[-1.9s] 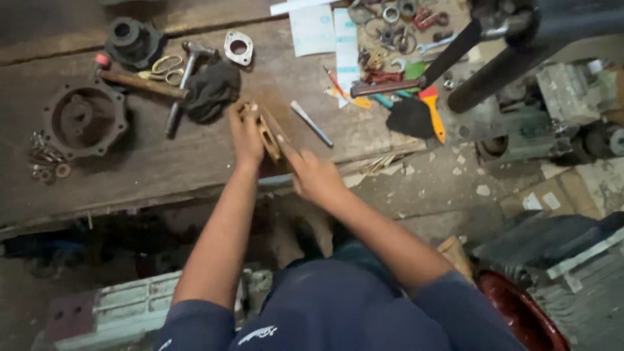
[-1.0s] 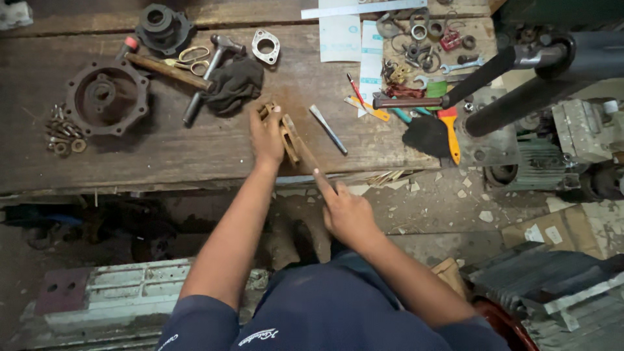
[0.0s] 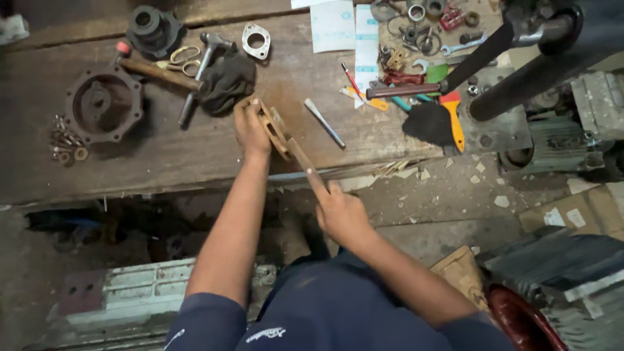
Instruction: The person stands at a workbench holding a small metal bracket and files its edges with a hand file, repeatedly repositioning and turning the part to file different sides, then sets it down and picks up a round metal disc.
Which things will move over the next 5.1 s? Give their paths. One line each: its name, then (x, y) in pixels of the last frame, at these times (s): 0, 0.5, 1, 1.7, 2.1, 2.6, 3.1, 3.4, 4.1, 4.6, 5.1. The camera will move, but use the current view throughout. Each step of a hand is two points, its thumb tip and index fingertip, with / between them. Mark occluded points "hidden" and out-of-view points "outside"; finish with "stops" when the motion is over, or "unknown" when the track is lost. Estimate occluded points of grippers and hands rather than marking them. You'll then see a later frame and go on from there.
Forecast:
slotted brass impeller disc: (272, 130) (277, 126) (282, 128) (287, 124) (278, 125) (284, 124) (280, 121) (277, 122) stops
flat hand file: (309, 172) (319, 163) (315, 143) (320, 137) (306, 129) (312, 133) (308, 130) (304, 129) (299, 136) (296, 129) (305, 141)
left hand: (253, 100)/(254, 97) (251, 94)/(254, 95) (261, 107)/(255, 103) (274, 103)/(259, 99) (259, 105)/(253, 102) (273, 107)/(258, 99) (263, 103)/(255, 96) (260, 102)/(250, 97) (247, 102)/(244, 100) (255, 99)/(247, 97) (260, 103)/(248, 93)
right hand: (317, 203)/(309, 166) (331, 193)/(322, 161) (339, 174)/(322, 145) (339, 164)/(317, 131) (326, 165)/(310, 129) (330, 162)/(313, 130) (331, 162)/(313, 133) (324, 159)/(307, 127) (324, 174)/(306, 141) (319, 165)/(302, 134) (322, 168)/(303, 135)

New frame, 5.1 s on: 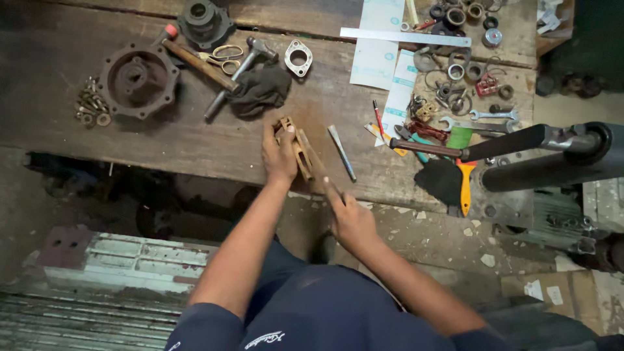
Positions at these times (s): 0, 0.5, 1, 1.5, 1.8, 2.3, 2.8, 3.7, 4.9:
slotted brass impeller disc: (297, 149) (299, 150) (301, 156) (315, 154) (316, 156) (312, 156) (316, 158) (311, 158) (315, 162)
flat hand file: (323, 175) (320, 164) (355, 222) (363, 203) (339, 184) (337, 182) (340, 184) (336, 184) (338, 197)
left hand: (290, 129)/(281, 115) (292, 130)/(286, 119) (295, 137)/(288, 128) (312, 146)/(300, 120) (316, 140)/(302, 117) (315, 141)/(298, 120) (320, 150)/(302, 124) (314, 146)/(295, 125) (317, 150)/(302, 125)
right hand: (331, 203)/(323, 169) (334, 204)/(327, 171) (358, 239)/(352, 212) (367, 221)/(373, 197) (347, 215)/(343, 184) (344, 213)/(340, 179) (347, 215)/(343, 182) (342, 217)/(340, 186) (340, 226)/(337, 191)

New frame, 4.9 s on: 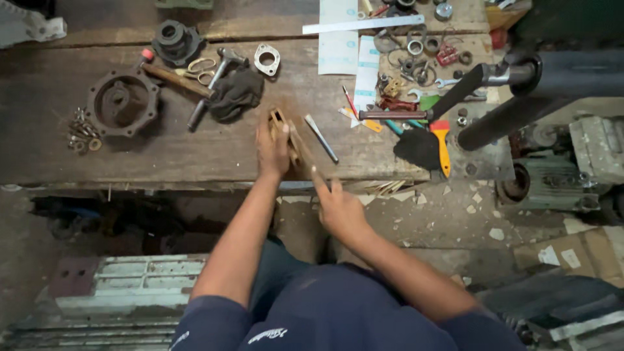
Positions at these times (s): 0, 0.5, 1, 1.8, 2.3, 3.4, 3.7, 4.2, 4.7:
flat hand file: (312, 166) (303, 148) (308, 155) (311, 156) (317, 170) (316, 154) (314, 152) (312, 146) (314, 155)
left hand: (286, 126)/(269, 106) (277, 110)/(267, 97) (271, 108)/(265, 100) (285, 123)/(274, 107) (297, 145)/(272, 119) (291, 115)/(273, 103) (283, 115)/(272, 104) (287, 120)/(273, 108) (287, 123)/(289, 126)
right hand: (320, 194)/(310, 159) (315, 184)/(307, 150) (323, 195)/(315, 163) (321, 192)/(314, 159) (331, 205)/(322, 171) (330, 191)/(324, 156) (331, 192)/(322, 156) (327, 181)/(316, 148) (328, 188)/(318, 155)

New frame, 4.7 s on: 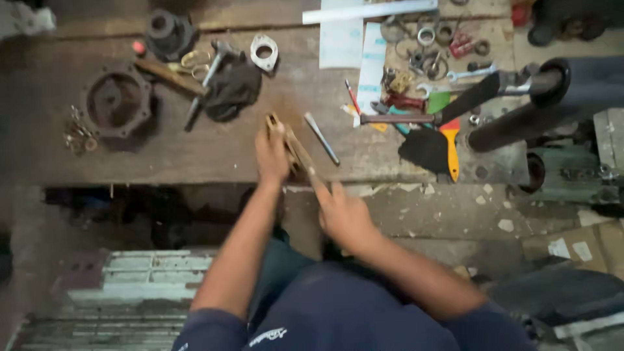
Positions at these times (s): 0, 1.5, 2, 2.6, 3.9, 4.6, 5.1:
slotted brass impeller disc: (284, 145) (281, 144) (280, 139) (278, 139) (287, 162) (289, 150) (286, 149)
flat hand file: (310, 169) (305, 167) (297, 150) (301, 160) (310, 184) (313, 172) (311, 164)
left hand: (282, 131)/(285, 132) (277, 130)/(267, 114) (274, 122)/(264, 112) (266, 115)/(265, 110) (286, 146)/(265, 134) (295, 143)/(268, 122) (288, 145)/(267, 123)
right hand: (324, 203)/(313, 170) (319, 198)/(307, 167) (312, 187)/(301, 157) (313, 191)/(299, 156) (325, 217)/(313, 184) (324, 201)/(314, 169) (319, 193)/(310, 162)

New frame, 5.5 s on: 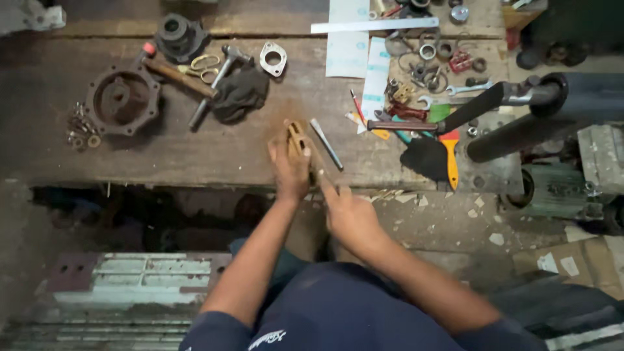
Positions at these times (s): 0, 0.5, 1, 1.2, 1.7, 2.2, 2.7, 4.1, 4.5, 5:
slotted brass impeller disc: (300, 149) (285, 147) (293, 150) (294, 151) (292, 149) (295, 152) (295, 154) (280, 153) (280, 153) (285, 148)
flat hand file: (323, 175) (306, 162) (379, 183) (374, 156) (380, 154) stops
green sandpaper piece: (440, 113) (440, 113) (440, 113) (440, 113) (440, 113) (443, 115) (382, 213) (299, 160) (302, 148) (306, 154)
left hand: (308, 149)/(287, 124) (283, 138)/(280, 128) (293, 142)/(278, 123) (294, 143)/(281, 124) (297, 137)/(278, 122) (295, 140)/(285, 130) (296, 140)/(285, 130) (284, 147)/(272, 134) (282, 139)/(273, 131) (292, 139)/(279, 128)
right hand: (327, 194)/(321, 160) (322, 196)/(313, 166) (383, 198)/(384, 179) (386, 176)/(380, 155) (416, 161)/(419, 144) (447, 113)/(451, 109) (387, 211)/(386, 198) (294, 165)/(288, 151) (290, 176)/(288, 154) (303, 174)/(298, 141)

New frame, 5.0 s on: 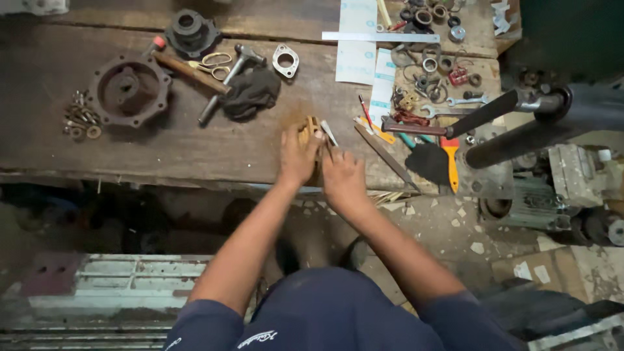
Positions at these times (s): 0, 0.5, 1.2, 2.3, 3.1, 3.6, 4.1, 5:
green sandpaper piece: (327, 150) (314, 143) (324, 141) (322, 132) (320, 151) (328, 150) (328, 156) (327, 140)
left hand: (318, 134)/(303, 124) (299, 126)/(296, 126) (301, 125)/(293, 124) (309, 124)/(298, 120) (310, 136)/(296, 125) (313, 137)/(300, 127) (316, 142)/(302, 130) (311, 137)/(300, 127)
right hand: (328, 168)/(326, 135) (321, 169)/(311, 145) (325, 160)/(320, 135) (320, 139)/(323, 133) (323, 150)/(321, 141) (321, 161)/(323, 146) (326, 168)/(322, 149) (328, 160)/(319, 143)

